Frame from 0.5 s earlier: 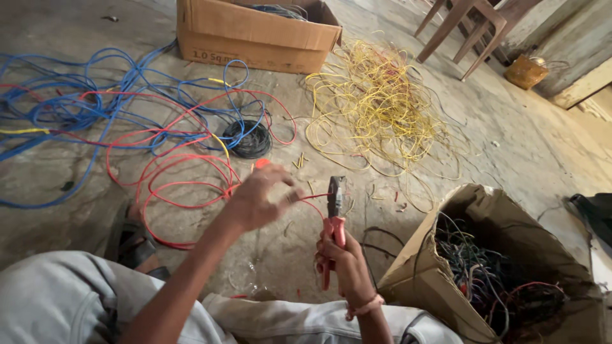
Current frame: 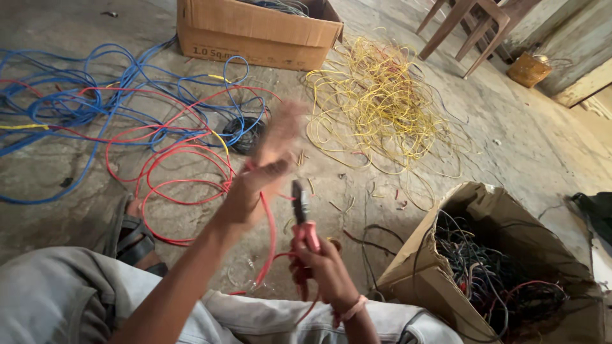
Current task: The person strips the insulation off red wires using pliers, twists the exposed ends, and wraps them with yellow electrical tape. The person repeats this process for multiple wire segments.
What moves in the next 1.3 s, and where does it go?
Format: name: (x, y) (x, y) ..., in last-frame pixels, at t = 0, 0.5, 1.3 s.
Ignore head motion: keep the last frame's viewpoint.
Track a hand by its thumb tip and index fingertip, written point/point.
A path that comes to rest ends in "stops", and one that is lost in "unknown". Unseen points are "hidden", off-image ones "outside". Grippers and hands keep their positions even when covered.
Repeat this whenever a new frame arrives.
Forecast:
red-handled pliers: (304, 227) (296, 234) (351, 243)
short red wire segment: (272, 234) (271, 186) (291, 198)
left hand: (277, 170)/(284, 148) (277, 209)/(271, 207) (328, 226)/(321, 224)
right hand: (299, 243)/(293, 242) (290, 251)/(293, 237) (341, 266)/(333, 238)

